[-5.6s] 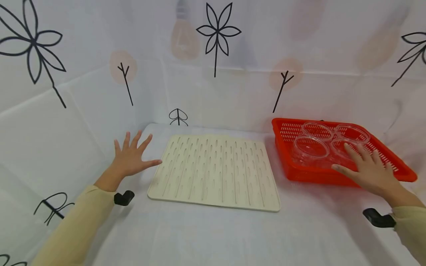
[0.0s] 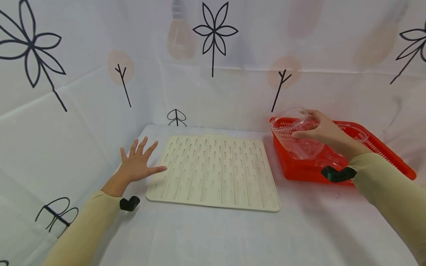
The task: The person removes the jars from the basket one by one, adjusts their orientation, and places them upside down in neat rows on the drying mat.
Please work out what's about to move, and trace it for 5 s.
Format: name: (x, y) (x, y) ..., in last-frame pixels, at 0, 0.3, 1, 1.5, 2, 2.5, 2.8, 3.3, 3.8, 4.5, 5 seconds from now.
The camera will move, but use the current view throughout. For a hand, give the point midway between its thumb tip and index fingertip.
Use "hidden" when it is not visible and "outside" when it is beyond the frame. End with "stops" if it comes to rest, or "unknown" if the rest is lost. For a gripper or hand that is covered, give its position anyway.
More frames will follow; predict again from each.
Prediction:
clear plastic jar: (298, 134) (294, 131) (282, 126) (271, 128) (264, 128) (255, 129) (250, 131) (245, 135) (241, 136) (236, 138) (230, 138)
right hand: (305, 122) (298, 119) (286, 117) (274, 120) (268, 121) (258, 125) (253, 128) (247, 132) (244, 134) (239, 136) (237, 139)

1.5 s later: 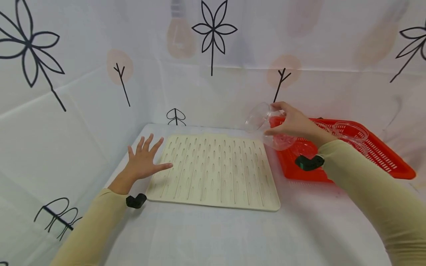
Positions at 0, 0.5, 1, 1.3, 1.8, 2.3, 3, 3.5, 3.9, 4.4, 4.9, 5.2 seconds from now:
clear plastic jar: (270, 127) (264, 128) (254, 128) (250, 130) (244, 134) (241, 136) (235, 137) (230, 138) stops
right hand: (274, 119) (268, 120) (258, 124) (252, 127) (247, 131) (243, 134) (239, 136) (236, 138) (235, 139) (232, 140) (232, 141) (233, 136)

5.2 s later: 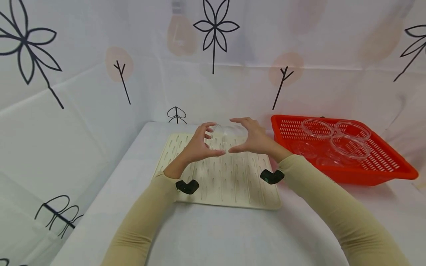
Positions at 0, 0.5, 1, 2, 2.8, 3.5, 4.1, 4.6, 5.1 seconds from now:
clear plastic jar: (228, 137) (231, 136) (230, 132) (226, 125) (223, 121) (222, 119) (222, 120) (220, 122) (214, 125)
left hand: (226, 137) (223, 135) (219, 133) (215, 131) (215, 132) (205, 136) (189, 150) (179, 164) (173, 168)
right hand: (235, 136) (242, 128) (252, 124) (244, 126) (242, 120) (240, 116) (238, 118) (236, 121) (226, 123)

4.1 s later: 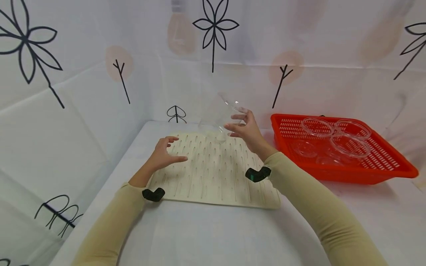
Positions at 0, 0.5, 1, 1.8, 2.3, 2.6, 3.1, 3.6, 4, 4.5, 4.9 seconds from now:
clear plastic jar: (222, 118) (219, 120) (213, 124) (198, 126) (188, 128) (187, 131) (185, 132) stops
left hand: (188, 149) (178, 163) (172, 167) (171, 168) unknown
right hand: (238, 117) (235, 119) (226, 122) (209, 121) (200, 123) (197, 126) (195, 128) (194, 129) (197, 130) (202, 127) (200, 127)

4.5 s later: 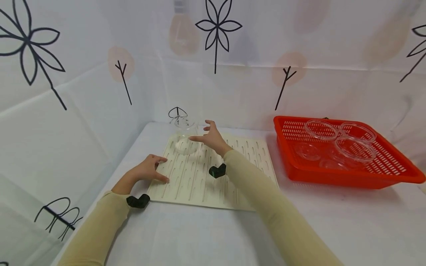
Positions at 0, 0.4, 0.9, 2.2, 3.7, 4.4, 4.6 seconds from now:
right hand: (204, 128) (202, 129) (200, 129) (220, 114) (256, 103) (274, 103) (282, 102)

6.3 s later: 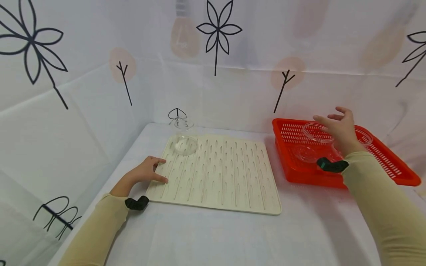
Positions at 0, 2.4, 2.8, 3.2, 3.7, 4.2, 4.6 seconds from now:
clear plastic jar: (313, 142) (296, 139) hidden hidden hidden hidden (295, 125)
right hand: (335, 109) (308, 135) unknown

